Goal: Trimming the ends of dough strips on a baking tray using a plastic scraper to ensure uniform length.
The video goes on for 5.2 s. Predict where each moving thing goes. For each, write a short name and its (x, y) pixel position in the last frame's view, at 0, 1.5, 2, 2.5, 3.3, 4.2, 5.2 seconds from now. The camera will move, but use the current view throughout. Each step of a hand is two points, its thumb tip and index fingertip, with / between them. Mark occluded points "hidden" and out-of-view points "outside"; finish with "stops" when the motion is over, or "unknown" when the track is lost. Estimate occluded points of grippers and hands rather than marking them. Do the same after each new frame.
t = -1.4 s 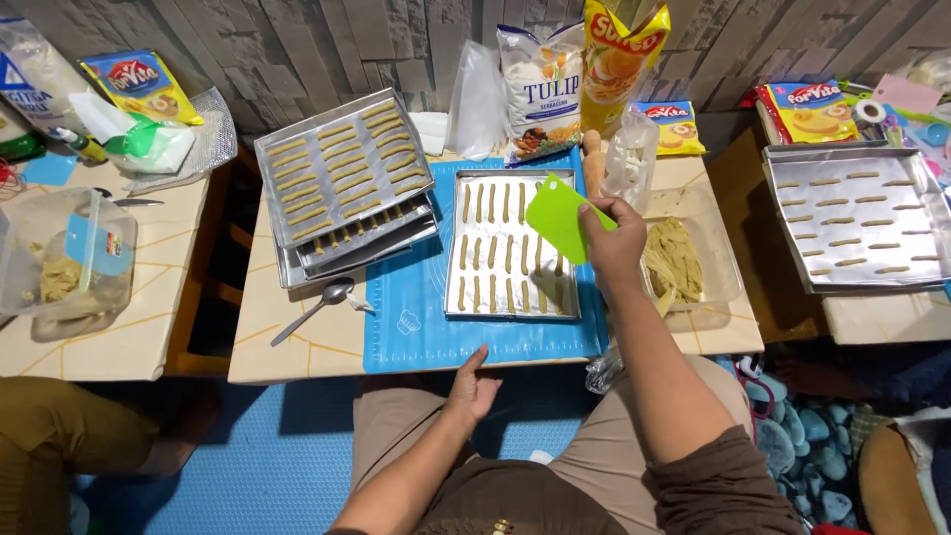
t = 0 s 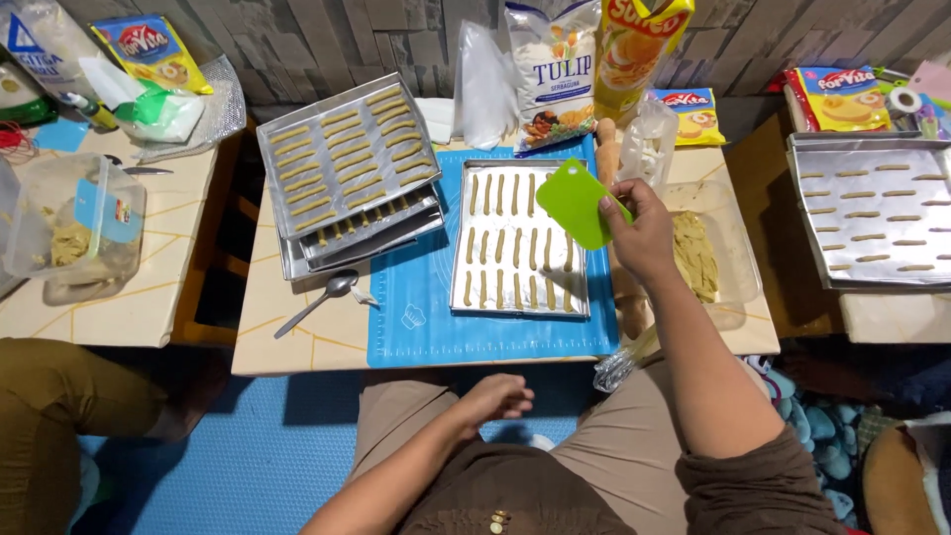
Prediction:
green plastic dough scraper: (580, 204) (552, 218) (499, 231) (494, 233) (495, 246) (546, 227) (546, 240)
metal baking tray with dough strips: (520, 238) (523, 252) (527, 269) stops
left hand: (525, 380)/(526, 379) (455, 297)/(458, 268) (452, 295)/(461, 291) (451, 292)/(460, 290) (456, 293)/(458, 278) stops
right hand: (603, 196)/(604, 195) (585, 223)/(570, 208) (528, 231)/(517, 228) (520, 234)/(510, 228) (517, 241)/(505, 238) (579, 230)/(563, 223) (578, 240)/(559, 237)

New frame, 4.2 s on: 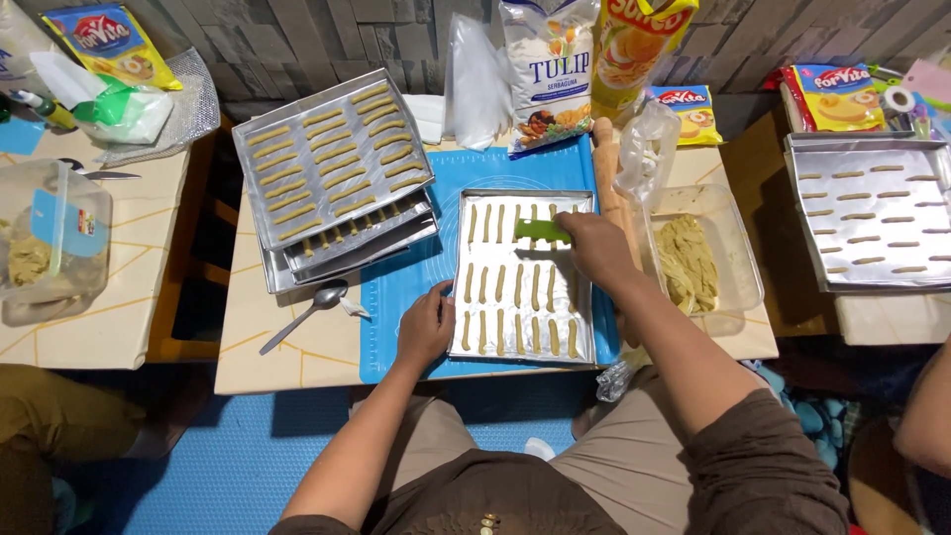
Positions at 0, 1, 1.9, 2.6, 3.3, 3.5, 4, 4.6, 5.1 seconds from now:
green plastic dough scraper: (541, 230) (540, 243) (674, 186) (646, 197) (613, 210) (631, 206) (576, 237) (548, 242) (547, 204)
right hand: (575, 233)/(558, 226) (573, 243)/(554, 240) (702, 196)/(699, 186) (648, 223)/(660, 217) (614, 226)/(628, 231) (651, 210)/(657, 211) (601, 243)/(597, 229) (584, 249)/(566, 244) (581, 212)/(564, 202)

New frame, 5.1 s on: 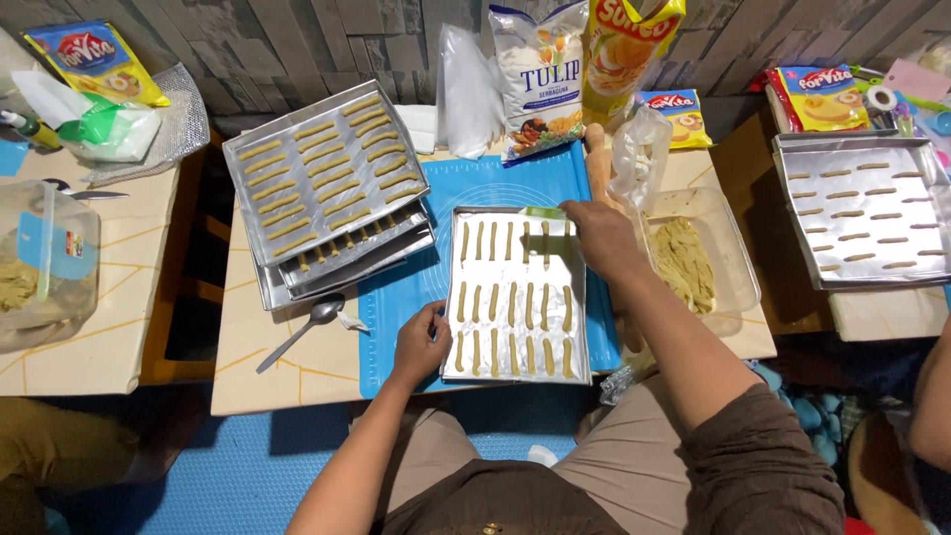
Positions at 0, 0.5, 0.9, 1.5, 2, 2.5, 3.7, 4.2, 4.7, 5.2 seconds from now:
green plastic dough scraper: (545, 213) (536, 221) (533, 225) (529, 231) (529, 229) (522, 215) (479, 228) (478, 240) (478, 230) (560, 185)
right hand: (580, 220)/(562, 210) (573, 227)/(556, 220) (573, 230)/(553, 226) (561, 226)/(551, 229) (561, 224)/(548, 225) (561, 223)/(547, 219) (507, 227)/(495, 225) (501, 230)/(495, 231) (504, 230)/(498, 229) (590, 200)/(581, 186)

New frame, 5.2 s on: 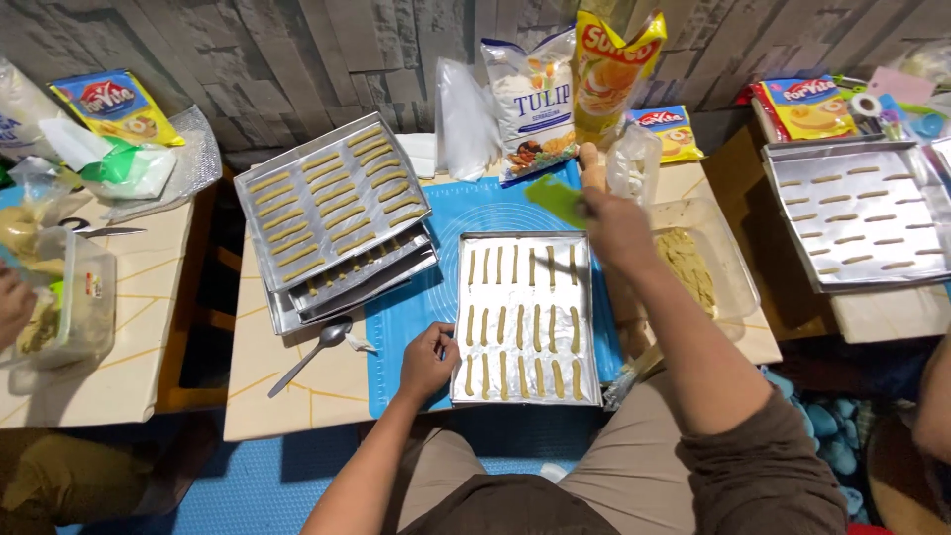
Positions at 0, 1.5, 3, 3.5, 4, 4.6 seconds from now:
green plastic dough scraper: (559, 201) (782, 236) (536, 283) (530, 283) stops
metal baking tray with dough strips: (525, 318) (525, 317) (520, 298) stops
left hand: (454, 345)/(457, 331) (453, 335)/(456, 337) (452, 321)/(450, 315) stops
right hand: (588, 214)/(579, 201) (802, 237)/(811, 237) (567, 282)/(554, 277) (561, 279)/(542, 276) (561, 281)/(537, 277) (553, 285)/(534, 280)

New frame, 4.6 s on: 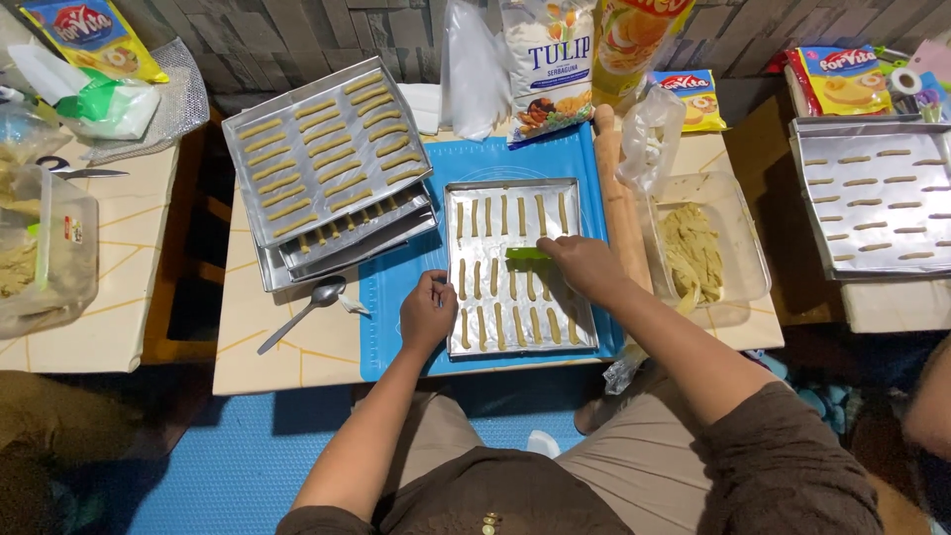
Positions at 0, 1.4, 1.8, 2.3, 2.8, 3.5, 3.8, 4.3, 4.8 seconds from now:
green plastic dough scraper: (529, 254) (726, 169) (744, 198) (762, 204) (795, 197) (540, 222) (485, 251) (477, 246) (479, 244)
right hand: (555, 254)/(536, 248) (744, 175)/(753, 160) (759, 204)/(769, 193) (781, 203)/(800, 199) (810, 202)/(820, 200) (570, 220)/(561, 218) (512, 246)/(494, 244) stops

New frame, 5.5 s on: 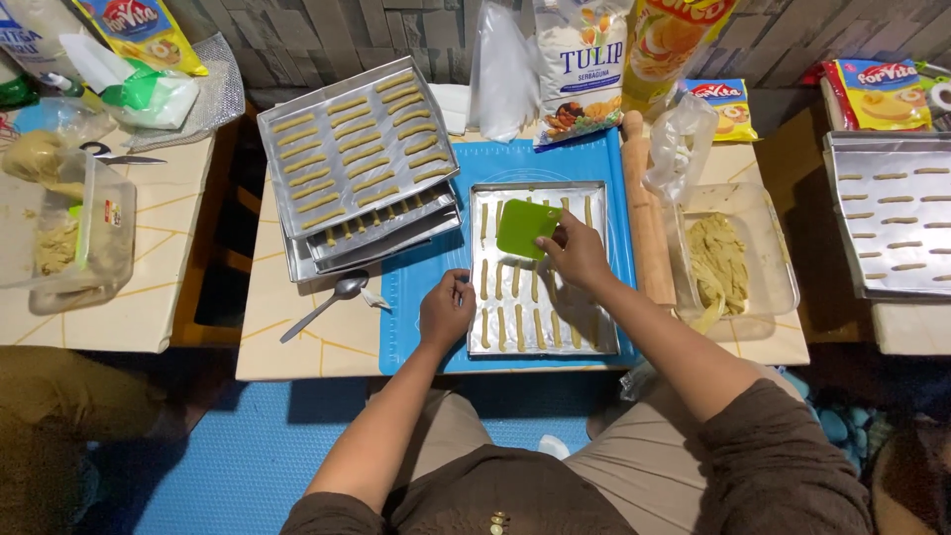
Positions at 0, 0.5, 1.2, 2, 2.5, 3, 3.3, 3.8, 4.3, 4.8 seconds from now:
green plastic dough scraper: (528, 229) (519, 245) (514, 253) (509, 257) (509, 245) (497, 255) (496, 257) (507, 232) (763, 150) (820, 208)
right hand: (538, 239)/(538, 224) (538, 255)/(535, 236) (534, 260)/(527, 247) (532, 262)/(522, 255) (531, 258)/(523, 248) (521, 266)/(511, 256) (518, 266)/(509, 260) (528, 242)/(521, 239) (758, 173)/(770, 162) (808, 227)/(823, 221)

